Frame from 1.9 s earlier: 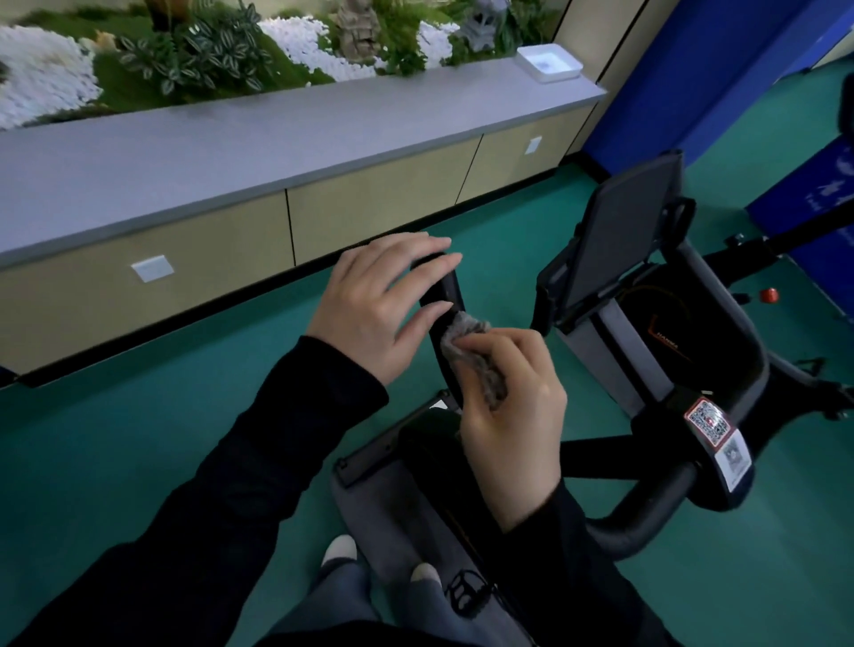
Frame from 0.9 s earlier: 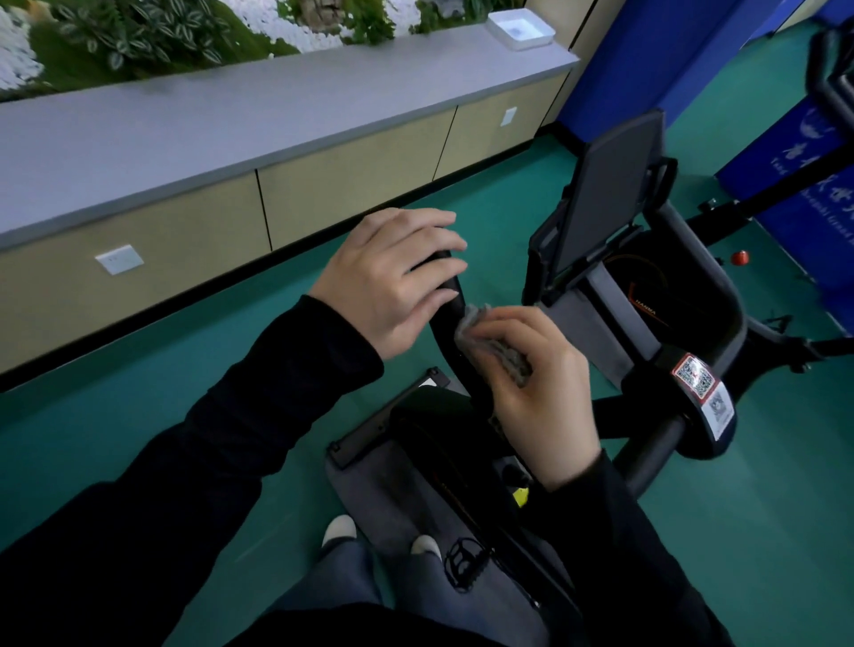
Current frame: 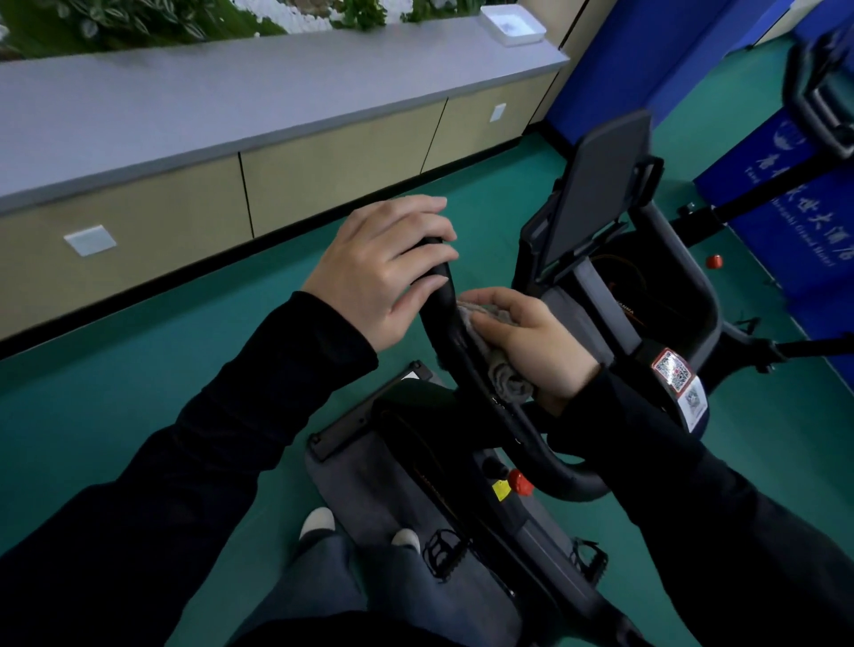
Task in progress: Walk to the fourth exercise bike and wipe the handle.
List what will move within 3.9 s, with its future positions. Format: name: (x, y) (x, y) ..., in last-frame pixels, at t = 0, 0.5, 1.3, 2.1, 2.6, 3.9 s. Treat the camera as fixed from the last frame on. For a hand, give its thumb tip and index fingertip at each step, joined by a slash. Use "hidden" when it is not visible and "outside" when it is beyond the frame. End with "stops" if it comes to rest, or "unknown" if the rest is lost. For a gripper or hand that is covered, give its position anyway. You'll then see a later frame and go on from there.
folded gray cleaning cloth: (498, 358) (507, 358) (504, 373) (401, 361) (401, 364) (488, 369)
left hand: (438, 263)/(443, 250) (454, 282)/(452, 269) (458, 287)/(455, 274) (447, 284)/(461, 275) (446, 282)/(459, 274) (455, 291)/(458, 291)
right hand: (470, 317)/(458, 310) (491, 341)/(475, 327) (499, 375)/(500, 357) (422, 343)/(421, 326) (420, 345)/(423, 330) (462, 414)/(473, 377)

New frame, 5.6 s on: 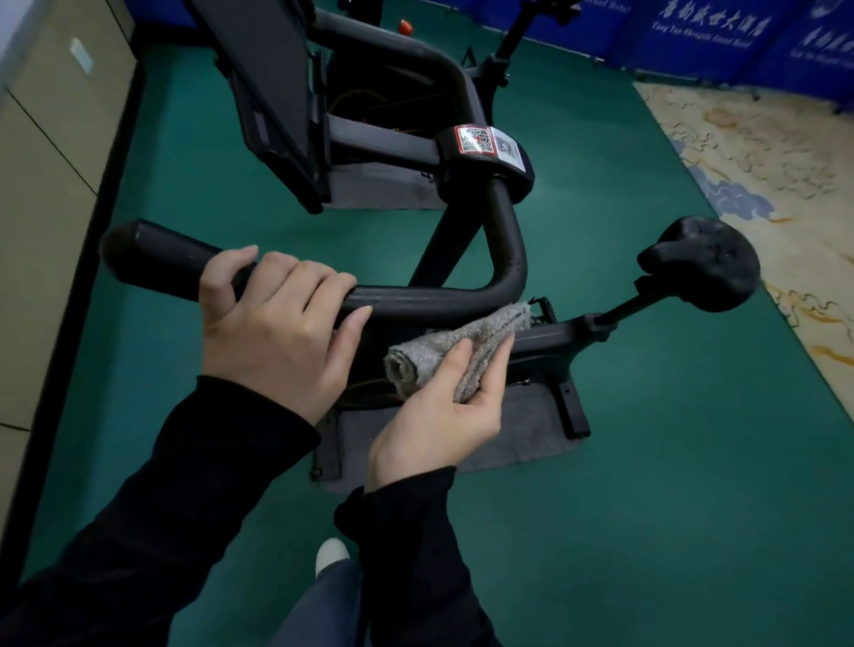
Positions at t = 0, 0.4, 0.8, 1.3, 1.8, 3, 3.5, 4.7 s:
folded gray cleaning cloth: hidden (406, 359) (417, 362) (488, 276) (455, 268) (508, 284) (547, 283) (495, 354)
left hand: (355, 288)/(333, 278) (347, 290)/(333, 273) (351, 284)/(335, 270) (407, 296)/(385, 283) (407, 298)/(376, 285) (412, 280)/(381, 282) (461, 287)/(434, 279) (492, 280)/(455, 280)

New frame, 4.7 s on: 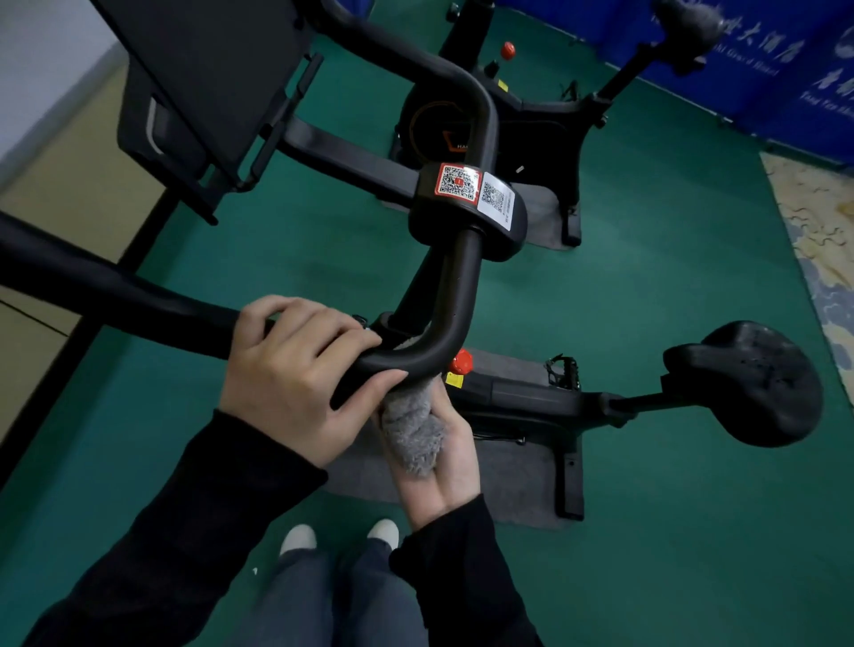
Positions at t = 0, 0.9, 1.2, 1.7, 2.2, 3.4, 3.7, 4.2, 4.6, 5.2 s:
folded gray cleaning cloth: (411, 424) (471, 358) (453, 297) (420, 298) (439, 271) (485, 295) (486, 291) (478, 309) (470, 344) (538, 328)
left hand: (399, 348)/(368, 333) (398, 353)/(365, 340) (397, 351)/(363, 339) (402, 350)/(364, 344) (451, 324)/(402, 329) (461, 332)/(421, 329) (459, 334)/(421, 329) (461, 335)/(421, 329) (463, 333)/(423, 327) (470, 342)/(424, 331)
right hand: (424, 370)/(402, 348) (459, 340)/(460, 332) (445, 307)/(438, 296) (404, 325)/(392, 323) (428, 296)/(415, 293) (491, 275)/(497, 268) (488, 288)/(498, 267) (463, 303)/(468, 277) (463, 334)/(458, 307) (532, 334)/(543, 298)

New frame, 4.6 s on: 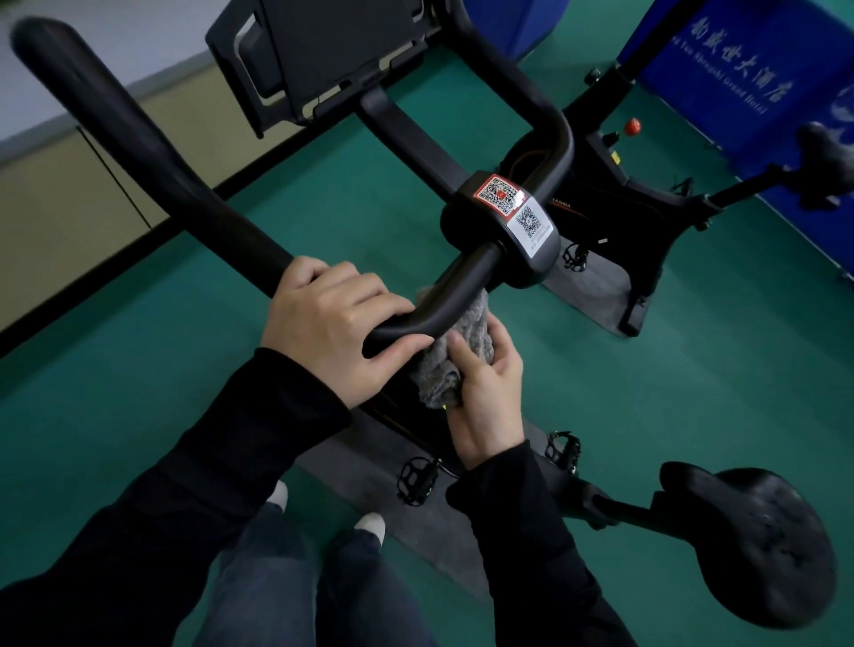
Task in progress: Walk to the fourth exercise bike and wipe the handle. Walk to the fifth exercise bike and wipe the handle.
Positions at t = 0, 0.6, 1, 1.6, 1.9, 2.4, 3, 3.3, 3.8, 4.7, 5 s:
folded gray cleaning cloth: (451, 350) (515, 355) (498, 351) (481, 431) (365, 507) outside hidden hidden hidden hidden hidden
left hand: (435, 323)/(404, 306) (437, 334)/(403, 310) (395, 355)/(399, 322) (317, 498)/(306, 454) (244, 628)/(208, 555) outside unknown
right hand: (447, 336)/(455, 311) (509, 360)/(529, 326) (493, 355)/(513, 323) (476, 433)/(481, 400) (362, 514)/(342, 483) outside unknown

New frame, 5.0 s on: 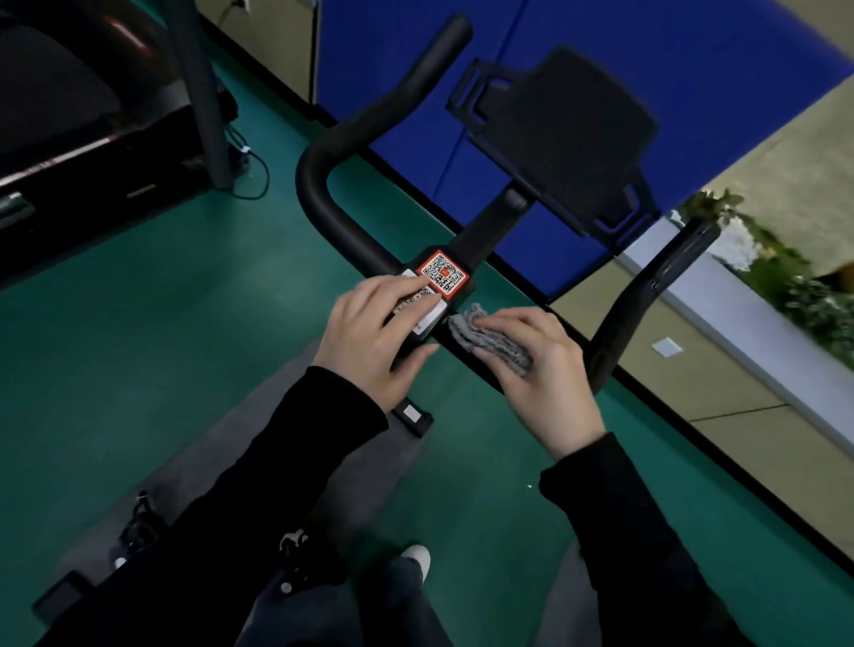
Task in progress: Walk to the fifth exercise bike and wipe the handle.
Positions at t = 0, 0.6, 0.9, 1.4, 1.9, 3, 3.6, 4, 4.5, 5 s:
folded gray cleaning cloth: (488, 339) (479, 321) (495, 328) (497, 320) (497, 332) (434, 393) (459, 399) (482, 423) (504, 440) (517, 390)
left hand: (430, 341)/(427, 296) (426, 343)/(431, 295) (434, 339)/(432, 295) (431, 335)/(434, 292) (434, 336)/(433, 293) (414, 326)/(430, 296) (410, 324)/(431, 292) (466, 340)/(469, 308) (484, 356)/(479, 327) (480, 355)/(478, 325)
right hand: (478, 350)/(477, 324) (460, 323)/(464, 305) (483, 323)/(482, 313) (479, 316)/(473, 315) (478, 329)/(484, 324) (450, 380)/(449, 374) (451, 383)/(452, 379) (483, 401)/(480, 396) (524, 421)/(521, 426) (511, 390)/(527, 375)

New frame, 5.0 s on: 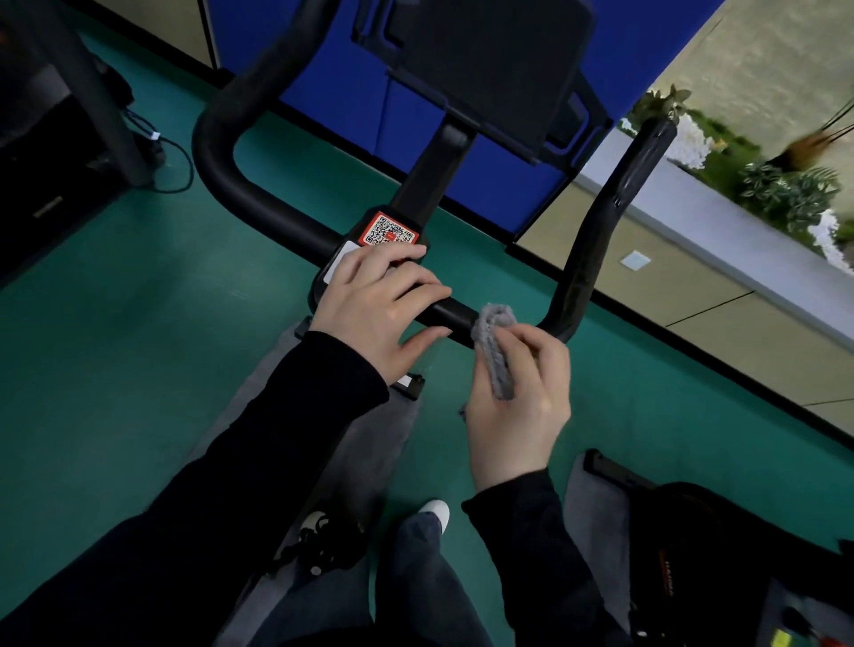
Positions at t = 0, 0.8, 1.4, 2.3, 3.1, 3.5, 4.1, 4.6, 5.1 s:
folded gray cleaning cloth: (494, 347) (482, 292) (493, 306) (568, 353) (505, 385) (515, 382) (553, 320) (540, 302) (551, 291)
left hand: (448, 319)/(440, 287) (445, 322)/(443, 286) (451, 334)/(441, 270) (512, 347)/(484, 316) (512, 344)/(485, 316) (512, 344)/(486, 317) (512, 342)/(485, 315) (515, 345)/(488, 315) (564, 339)/(516, 315)
right hand: (487, 348)/(501, 329) (476, 291)/(469, 284) (492, 304)/(482, 295) (572, 353)/(598, 336) (506, 369)/(512, 345) (517, 364)/(514, 335) (574, 325)/(543, 300) (532, 309)/(519, 309) (559, 280)/(536, 291)

